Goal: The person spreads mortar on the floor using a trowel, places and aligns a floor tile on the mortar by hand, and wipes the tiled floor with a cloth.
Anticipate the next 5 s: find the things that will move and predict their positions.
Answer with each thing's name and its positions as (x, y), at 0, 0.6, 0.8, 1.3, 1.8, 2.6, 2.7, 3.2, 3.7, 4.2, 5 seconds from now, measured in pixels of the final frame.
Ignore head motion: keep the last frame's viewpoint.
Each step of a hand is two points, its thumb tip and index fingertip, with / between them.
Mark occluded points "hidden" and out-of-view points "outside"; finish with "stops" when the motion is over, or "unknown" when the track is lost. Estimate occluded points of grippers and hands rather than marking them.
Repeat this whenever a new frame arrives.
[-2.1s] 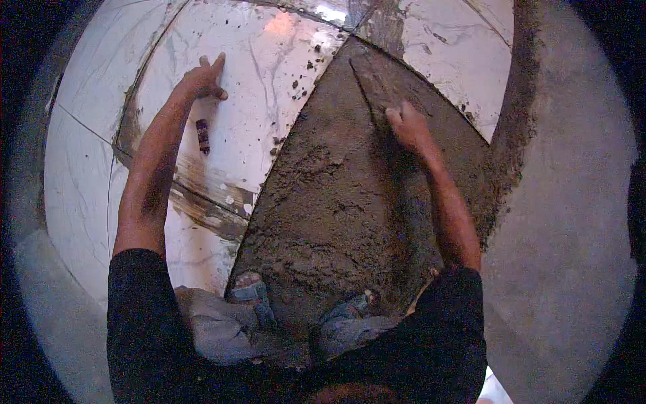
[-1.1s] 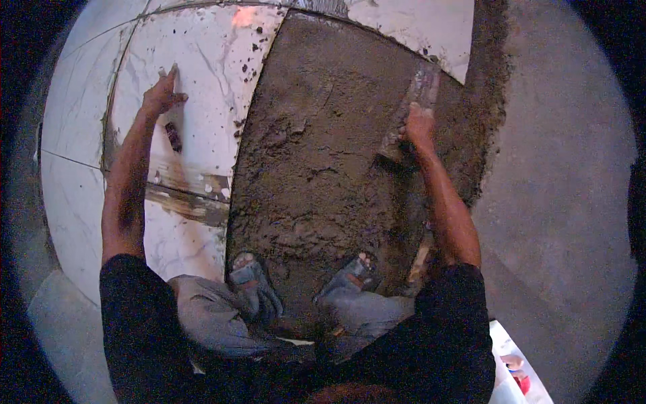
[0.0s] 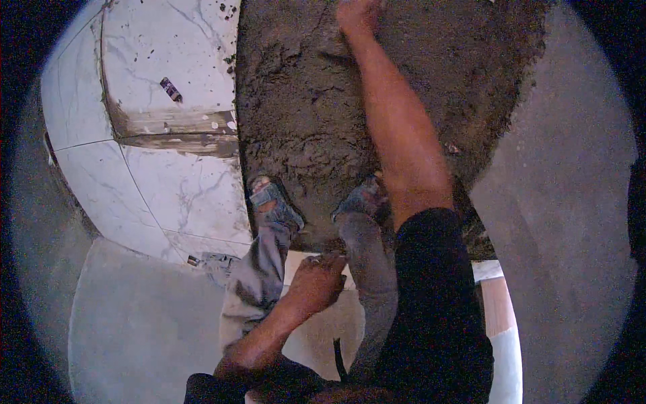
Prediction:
long wooden float trowel: (348, 18) (438, 53) (394, 29) (352, 16) (351, 16) (337, 50) (343, 44) (300, 104) (318, 55) (312, 89) (313, 126)
left hand: (344, 279)/(346, 261) (363, 287)/(360, 271) (367, 284)/(364, 267) (369, 290)/(365, 271) (370, 291)/(365, 274) (367, 295)/(365, 276) (367, 296)/(366, 276) (368, 292)/(369, 276) (373, 294)/(374, 275) (371, 300)/(372, 281) (366, 300)/(367, 284)
right hand: outside (457, 31)/(453, 35) (407, 4)/(407, 10) outside outside (344, 13)/(347, 11) (351, 14)/(353, 7) (311, 92)/(318, 91) (332, 56)/(339, 53) (322, 90)/(329, 84) (304, 143)/(312, 130)

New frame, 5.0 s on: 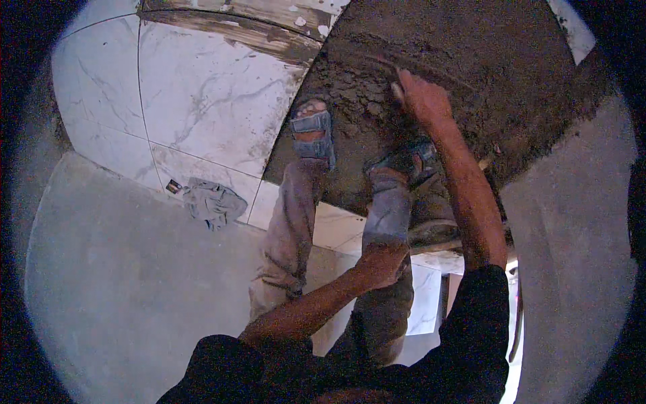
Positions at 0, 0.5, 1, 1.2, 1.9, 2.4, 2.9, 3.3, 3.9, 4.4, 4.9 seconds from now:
long wooden float trowel: (414, 73) (416, 92) (376, 110) (392, 112) (425, 126) (450, 148) (420, 121) (423, 112) (449, 137) (425, 133) (436, 146)
left hand: (402, 265)/(405, 248) (401, 259)/(403, 241) (362, 256)/(362, 242) (356, 261)/(354, 246) (354, 248)/(355, 233) stops
right hand: (399, 84)/(408, 76) (414, 104)/(428, 101) (368, 118)/(375, 115) (367, 118)/(378, 117) (408, 133)/(413, 132) (447, 151)/(443, 151) (408, 131)/(416, 130) (416, 124)/(421, 107) (436, 142)/(444, 129) (420, 145)/(426, 132) (429, 149)/(434, 137)

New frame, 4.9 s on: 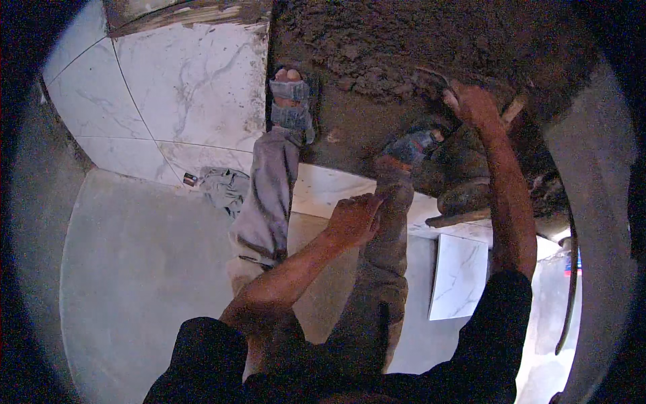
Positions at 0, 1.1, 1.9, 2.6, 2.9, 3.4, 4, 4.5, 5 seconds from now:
long wooden float trowel: (454, 85) (418, 115) (425, 155) (449, 113) (419, 106) (462, 106) (486, 158) (527, 114) (541, 104)
left hand: (376, 217)/(376, 200) (379, 221)/(378, 202) (379, 221)/(378, 203) (380, 221)/(381, 202) (376, 222)/(379, 204) (374, 224)/(377, 206) (377, 220)/(381, 201) (380, 221)/(382, 204) (415, 237)/(415, 201)
right hand: (447, 88)/(451, 75) (413, 125)/(427, 119) (413, 152)/(421, 155) (440, 117)/(448, 115) (405, 108)/(410, 107) (446, 100)/(451, 104) (490, 153)/(493, 156) (531, 115)/(529, 122) (418, 186)/(404, 165)

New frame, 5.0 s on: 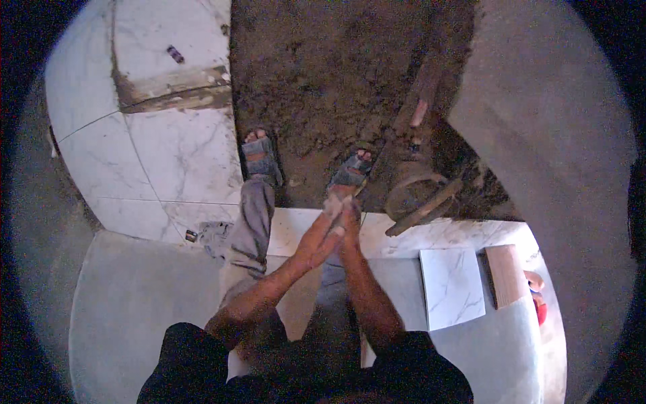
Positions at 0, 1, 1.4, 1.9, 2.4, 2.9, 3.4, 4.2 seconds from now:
left hand: (339, 230)/(334, 207) (141, 235)/(146, 231) (144, 289)/(150, 266) (211, 293)/(209, 275) (289, 319)/(272, 269) (310, 266)/(306, 240) (248, 273)/(245, 245) (278, 307)/(275, 290)
right hand: (345, 201)/(334, 190) (368, 316)/(374, 312) (379, 308)/(379, 301) (415, 312)/(413, 303) (386, 306)/(384, 296) (372, 319)/(374, 311) (427, 317)/(426, 305) (379, 334)/(374, 324)

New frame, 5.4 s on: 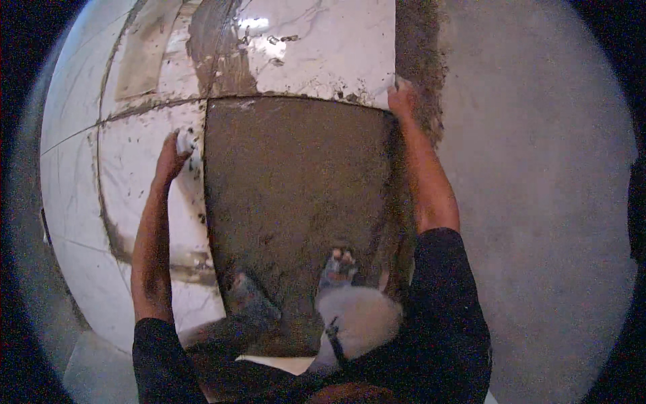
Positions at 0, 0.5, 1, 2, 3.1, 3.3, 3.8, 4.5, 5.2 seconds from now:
white marble-patterned floor tile: (305, 40) (308, 40) (323, 44) (310, 44) (304, 50) (307, 46) (316, 42) (303, 41) (303, 43)
left hand: (192, 148)/(178, 127) (196, 102)/(186, 83) (209, 105)/(199, 78) (206, 112)/(200, 80) (206, 112)/(199, 86) (214, 104)/(202, 80) (213, 104)/(202, 80) (211, 102)/(203, 80) (209, 96)/(202, 81)
right hand: (389, 83)/(399, 75) (386, 52)/(394, 49) (399, 48)/(403, 43) (391, 23)/(396, 18) (395, 32)/(398, 28) (409, 23)/(412, 17) (400, 24)/(403, 20) (388, 65)/(400, 57) (394, 44)/(397, 42)

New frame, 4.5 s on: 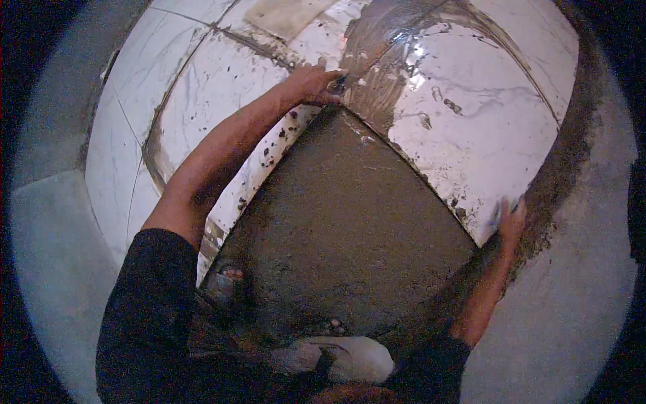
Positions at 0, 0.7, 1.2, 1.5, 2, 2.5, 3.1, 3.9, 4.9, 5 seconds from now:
white marble-patterned floor tile: (462, 113) (460, 113) (469, 124) (468, 125) (467, 119) (471, 119) (467, 114) (480, 126) (468, 114) (469, 116)
left hand: (335, 97)/(343, 68) (338, 90)/(341, 67) (347, 80)/(344, 64) (350, 80)/(346, 64) (360, 85)/(363, 66) (401, 130)/(417, 126) (400, 135)/(416, 129) (414, 145)/(418, 128) (324, 134)/(323, 119) (327, 124)/(323, 109)
right hand: (509, 193)/(522, 192) (526, 176)/(528, 174) (494, 216)/(517, 207) (477, 240)/(509, 219) (476, 236)/(505, 214) (479, 236)/(507, 216) (479, 235)/(503, 216) (476, 231)/(504, 210) stops

